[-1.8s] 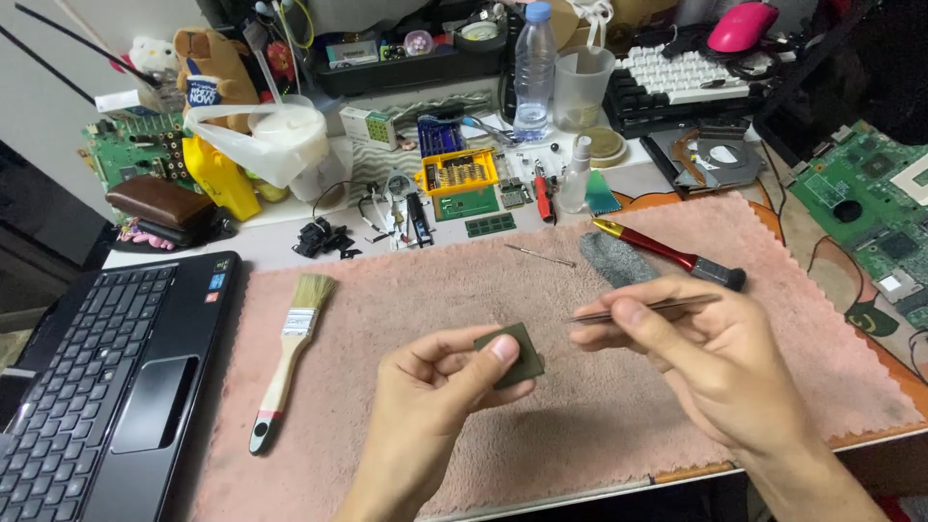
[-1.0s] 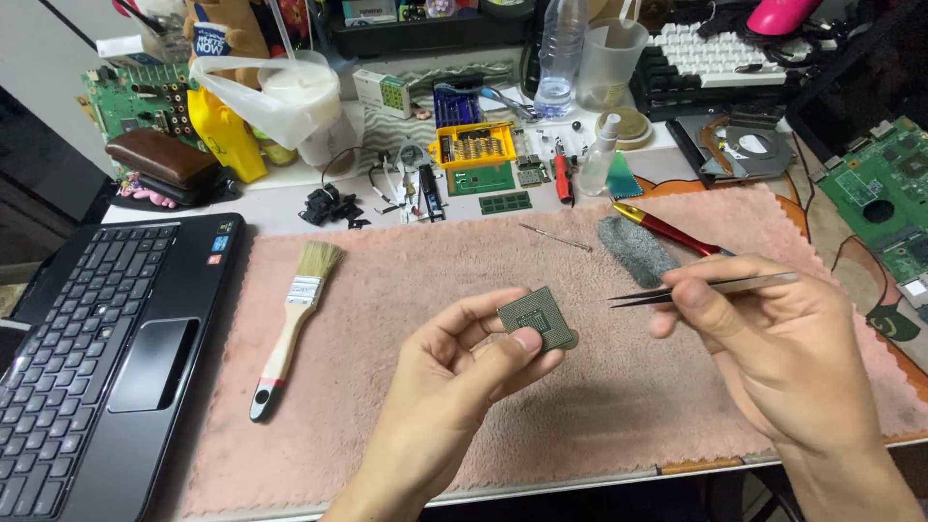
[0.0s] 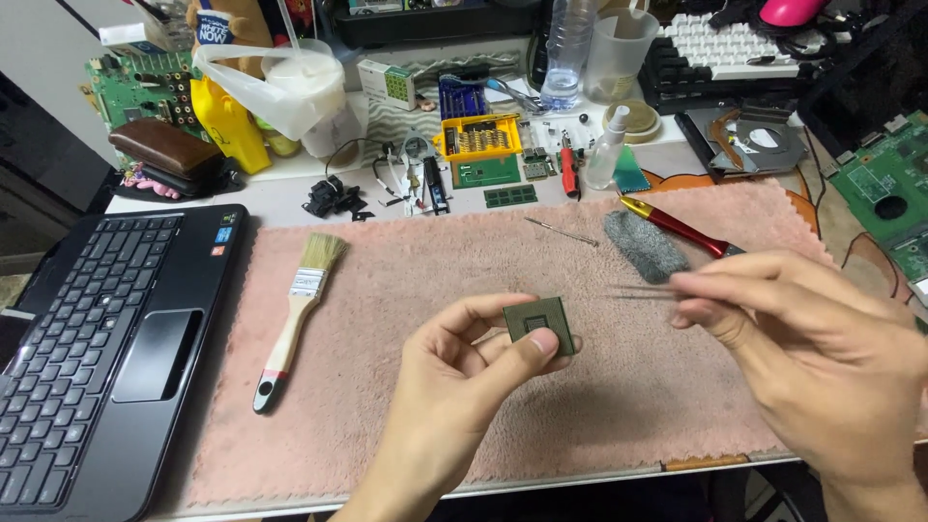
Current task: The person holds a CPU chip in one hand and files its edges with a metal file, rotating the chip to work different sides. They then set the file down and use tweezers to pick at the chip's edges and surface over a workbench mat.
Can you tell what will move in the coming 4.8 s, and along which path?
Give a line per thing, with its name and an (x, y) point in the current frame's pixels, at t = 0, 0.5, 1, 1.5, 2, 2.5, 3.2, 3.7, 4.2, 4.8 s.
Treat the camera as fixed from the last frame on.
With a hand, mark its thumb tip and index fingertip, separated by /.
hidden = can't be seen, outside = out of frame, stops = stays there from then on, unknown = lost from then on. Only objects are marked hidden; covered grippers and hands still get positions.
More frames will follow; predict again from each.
square green CPU chip: (538, 329) (551, 344) (555, 349) (569, 359) (574, 365) (583, 371) (583, 371) (553, 356) (524, 314) (504, 301)
flat metal tweezers: (689, 294) (655, 316) (648, 315) (625, 332) (612, 363) (616, 378) (616, 375) (586, 363) (571, 321) (537, 303)
thin metal precision screwdriver: (564, 232) (564, 232) (564, 232) (564, 232) (564, 232) (564, 232) (564, 232) (564, 232) (564, 232) (544, 254)
left hand: (547, 338)/(537, 306) (561, 358)/(549, 321) (565, 364)/(552, 328) (579, 377)/(574, 338) (587, 394)/(588, 355) (581, 396)/(587, 364) (581, 396)/(586, 365) (558, 370)/(564, 345) (535, 337)/(533, 313) (510, 323)/(506, 302)
right hand: (679, 292)/(678, 279) (668, 309)/(666, 304) (669, 305)/(660, 309) (635, 332)/(628, 323) (608, 382)/(631, 335) (608, 398)/(653, 359) (605, 396)/(646, 363) (577, 371)/(586, 348) (606, 280)/(590, 275) (562, 267)/(561, 263)

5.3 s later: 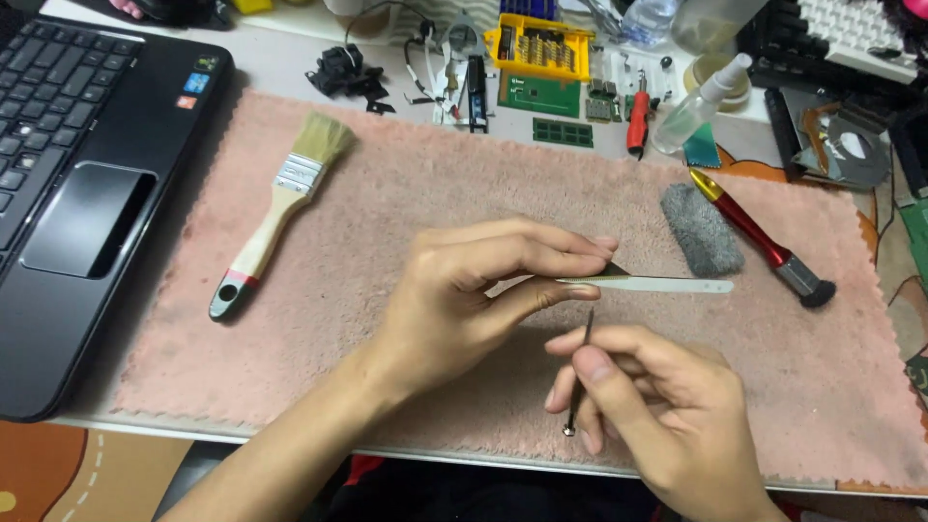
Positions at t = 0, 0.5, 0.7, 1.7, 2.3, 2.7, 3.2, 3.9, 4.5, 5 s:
left hand: (587, 297)/(603, 270) (580, 293)/(603, 282) stops

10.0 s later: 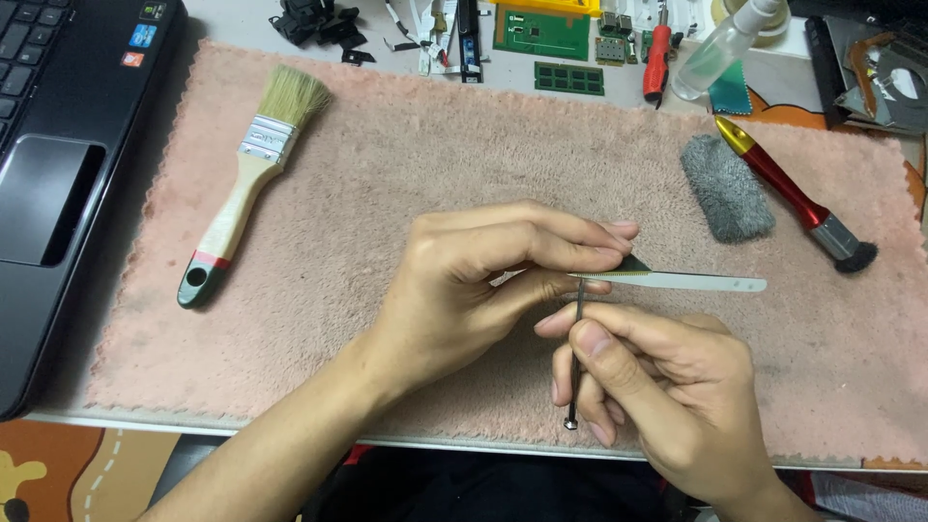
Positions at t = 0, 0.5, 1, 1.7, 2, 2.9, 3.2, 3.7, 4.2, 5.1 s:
thin metal precision screwdriver: (576, 354) (580, 351) (584, 350) (603, 347) (612, 346) (596, 353) (578, 353) stops
left hand: (597, 289)/(613, 271) (595, 285)/(613, 267) (593, 286)/(611, 268) (592, 275)/(610, 261) stops
right hand: (585, 334)/(539, 325) (591, 332)/(545, 327) (593, 331)/(548, 326) (615, 326)/(567, 324) (621, 325)/(576, 323) (600, 327)/(555, 335) (587, 327)/(538, 332) (591, 324)/(541, 330) stops

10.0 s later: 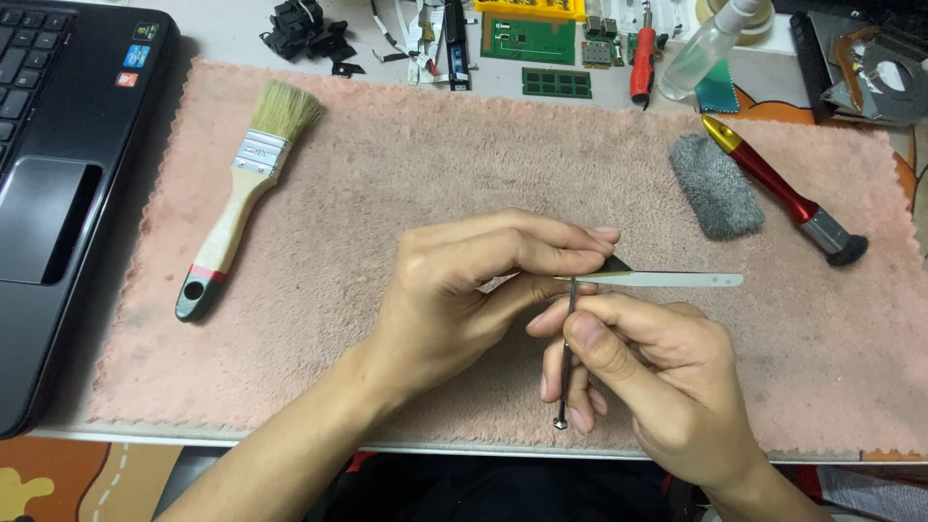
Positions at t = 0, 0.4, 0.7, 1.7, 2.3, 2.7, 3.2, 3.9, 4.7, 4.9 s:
square green CPU chip: (600, 268) (600, 268) (600, 266) (600, 266) (600, 267) (599, 266) (598, 264) (584, 242) (645, 332) (649, 335)
flat metal tweezers: (651, 278) (652, 280) (652, 277) (652, 276) (652, 278) (650, 277) (651, 275) (663, 234) (746, 294) (776, 301)
thin metal precision screwdriver: (567, 352) (566, 354) (566, 355) (565, 365) (572, 356) (573, 356) (572, 362) (598, 184) stops
left hand: (584, 292)/(593, 272) (584, 292)/(593, 272) (584, 291)/(596, 271) (581, 289)/(595, 271) (582, 290)/(596, 273) (583, 292)/(594, 272) (586, 287)/(596, 267) (591, 259)/(592, 233) (645, 342)/(638, 304) (657, 345)/(654, 304)
right hand: (578, 326)/(532, 336) (579, 326)/(533, 336) (577, 328)/(532, 338) (559, 346)/(533, 346) (567, 333)/(540, 334) (572, 326)/(539, 336) (570, 334)/(536, 337) (609, 269)/(619, 194) (702, 288)/(728, 273) (714, 296)/(764, 291)

